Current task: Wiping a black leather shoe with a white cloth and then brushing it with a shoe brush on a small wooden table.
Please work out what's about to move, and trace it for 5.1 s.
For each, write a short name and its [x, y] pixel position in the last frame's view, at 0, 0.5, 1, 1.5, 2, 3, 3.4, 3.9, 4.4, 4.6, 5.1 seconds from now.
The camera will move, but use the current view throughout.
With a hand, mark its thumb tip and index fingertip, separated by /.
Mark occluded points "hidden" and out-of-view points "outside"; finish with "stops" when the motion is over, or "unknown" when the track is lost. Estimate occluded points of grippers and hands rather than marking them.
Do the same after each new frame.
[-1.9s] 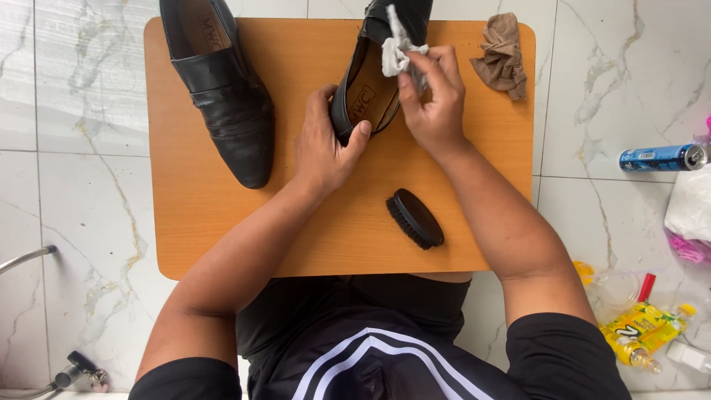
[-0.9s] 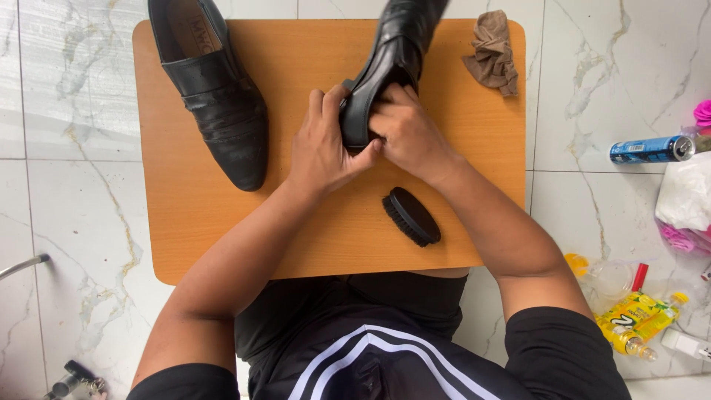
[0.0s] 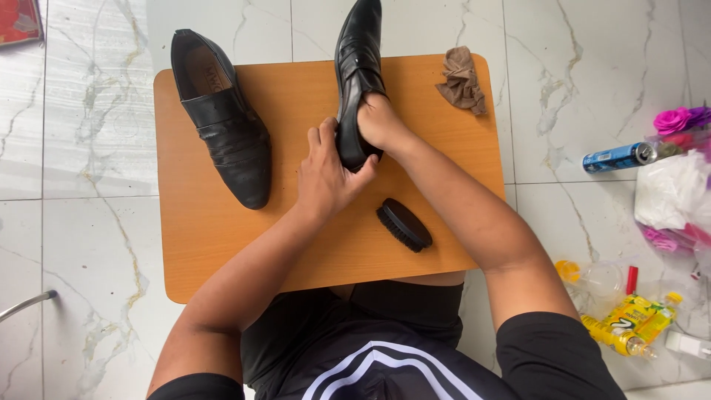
black leather shoe: [359, 76] [346, 73] [367, 83] [376, 88] [375, 87] [372, 104] [372, 104] [372, 104] [372, 104] [370, 90] [376, 107]
white cloth: hidden hidden hidden hidden hidden [288, 180] [288, 164] [286, 170] stops
black oval shoe brush: [404, 224] [404, 224] [404, 224] [404, 224] [404, 224] [404, 224] [404, 224] [403, 209] [401, 195] [421, 81] [411, 72]
left hand: [376, 159]/[336, 121] [365, 151]/[327, 117] [351, 148]/[330, 119] [346, 146]/[331, 120] [343, 136]/[330, 120] [255, 141]/[212, 81] [268, 146]/[234, 91] [275, 153]/[241, 108] [384, 148]/[339, 89] [373, 149]/[337, 73] [368, 167]/[347, 98]
right hand: [353, 101]/[342, 108] [333, 107]/[333, 123] [361, 140]/[355, 138] [351, 134]/[353, 139] [367, 135]/[365, 142] [306, 200]/[297, 192] [292, 217]/[283, 197] [352, 221]/[352, 179] [393, 206]/[390, 164] [398, 87]/[424, 41] [412, 70]/[413, 50]

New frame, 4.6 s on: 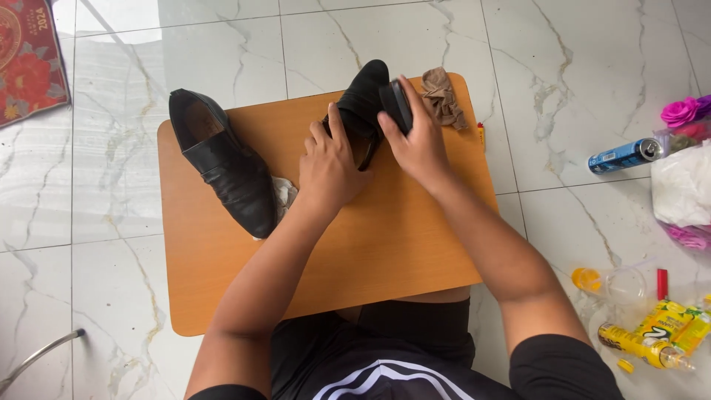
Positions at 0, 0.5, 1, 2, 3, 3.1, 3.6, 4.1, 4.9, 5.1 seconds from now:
black leather shoe: [358, 120] [363, 135] [345, 139] [355, 144] [354, 141] [355, 142] [351, 142] stops
black oval shoe brush: [397, 108] [387, 101] [350, 160] [373, 121] [368, 121] [373, 112] [355, 142] [361, 130] [360, 121] [358, 142]
left hand: [366, 173]/[326, 108] [362, 190]/[335, 129] [362, 192]/[324, 141] [374, 186]/[318, 146] [373, 183]/[321, 152] [375, 183]/[322, 152] [376, 183]/[324, 155] [370, 175]/[326, 155] [372, 165]/[326, 155] [374, 165]/[327, 159]
right hand: [380, 115]/[399, 73] [392, 99]/[393, 82] [356, 176]/[345, 145] [372, 124]/[367, 99] [383, 120]/[373, 103] [377, 114]/[377, 93] [372, 148]/[358, 119] [380, 129]/[367, 107] [375, 120]/[368, 102] [377, 150]/[363, 118]

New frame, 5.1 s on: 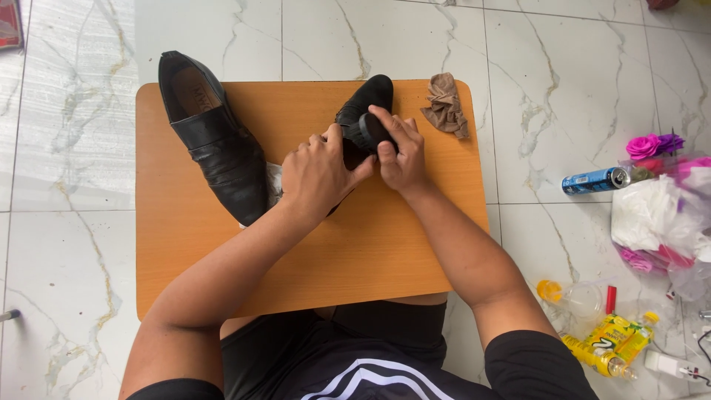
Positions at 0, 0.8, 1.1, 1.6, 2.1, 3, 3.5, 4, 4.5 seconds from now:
black oval shoe brush: [374, 132] [376, 122] [372, 129] [385, 102] [368, 130] [379, 115] [372, 130] [383, 110] [368, 140]
left hand: [375, 159]/[326, 147] [377, 160]/[325, 137] stops
right hand: [381, 144]/[369, 108] [380, 124]/[373, 100] [379, 136]/[368, 107] [395, 104]/[391, 85] [378, 138]/[367, 108] [388, 115]/[382, 94] [381, 134]/[370, 110] [387, 109]/[386, 91] [381, 149]/[361, 116]

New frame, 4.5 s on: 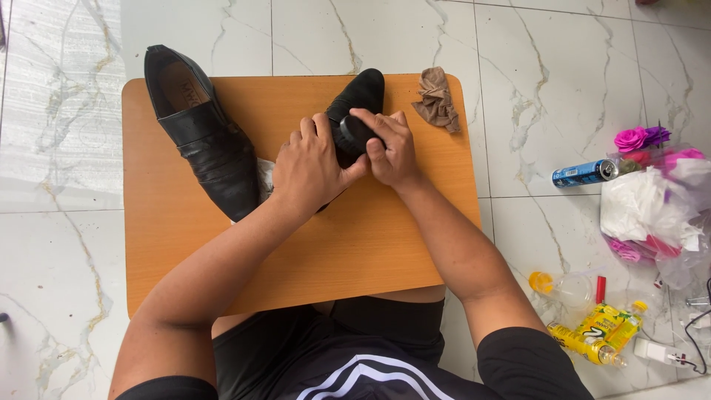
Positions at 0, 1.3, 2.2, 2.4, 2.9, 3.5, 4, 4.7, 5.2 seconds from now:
black oval shoe brush: [358, 134] [362, 115] [365, 114] [360, 123] [360, 117] [358, 126] [363, 115] [359, 124] [366, 113]
right hand: [371, 143]/[350, 109] [372, 117]/[362, 95] [377, 112]/[363, 96] [376, 125]/[355, 104] [371, 118]/[358, 95] [371, 129]/[356, 102] [379, 117]/[363, 97] [370, 128]/[357, 98] [375, 118]/[366, 93]

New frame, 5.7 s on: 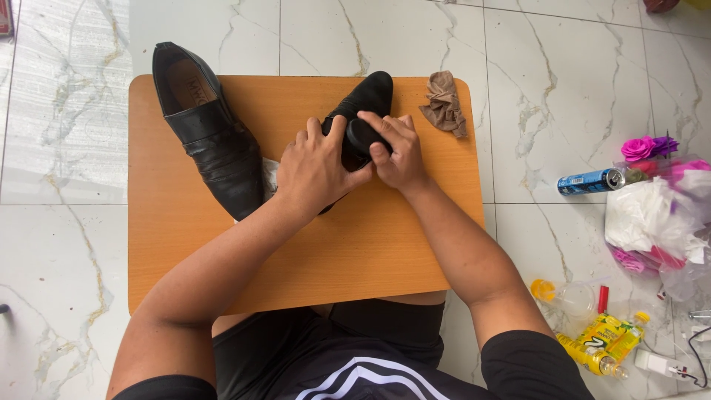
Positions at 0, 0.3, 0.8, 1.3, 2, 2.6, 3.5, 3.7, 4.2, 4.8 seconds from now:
black oval shoe brush: [366, 137] [366, 132] [373, 116] [374, 113] [372, 119] [371, 117] [364, 137] [370, 120] [361, 156] [373, 116]
left hand: [376, 166]/[334, 131] [375, 164]/[335, 136] [374, 166]/[337, 130] [376, 166]/[341, 125] [374, 166]/[346, 128] [375, 168]/[347, 129] [372, 168]/[341, 138] [373, 168]/[345, 130] stops
right hand: [373, 145]/[358, 113] [372, 139]/[362, 110] [381, 116]/[371, 99] [382, 118]/[371, 96] [381, 122]/[370, 100] [383, 120]/[372, 98] [372, 145]/[362, 110] [378, 127]/[369, 99] [366, 174]/[350, 129] [379, 122]/[370, 94]

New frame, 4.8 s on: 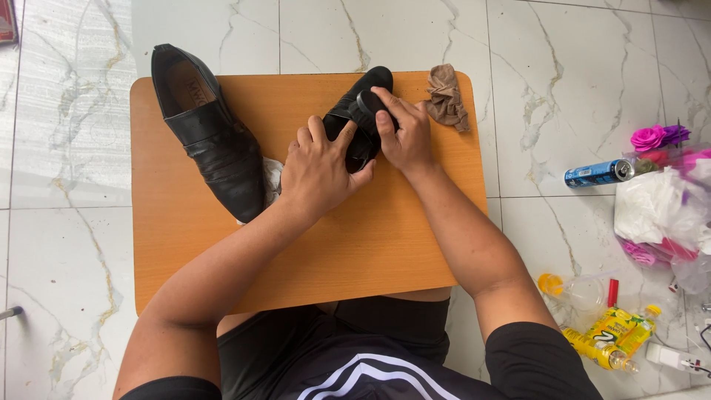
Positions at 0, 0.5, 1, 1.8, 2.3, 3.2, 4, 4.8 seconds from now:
black oval shoe brush: [372, 110] [361, 136] [362, 138] [361, 133] [378, 106] [369, 117] [366, 119] [361, 139]
left hand: [374, 163]/[344, 127] [372, 165]/[337, 139] [371, 166]/[339, 137] [372, 163]/[335, 141] [375, 164]/[347, 126] [374, 165]/[346, 126] [372, 165]/[342, 128] [365, 161]/[335, 142]
right hand: [379, 116]/[369, 87] [369, 148]/[357, 109] [371, 150]/[357, 112] [368, 144]/[356, 105] [385, 107]/[376, 84] [377, 126]/[368, 94] [371, 126]/[364, 91] [354, 158]/[357, 113]

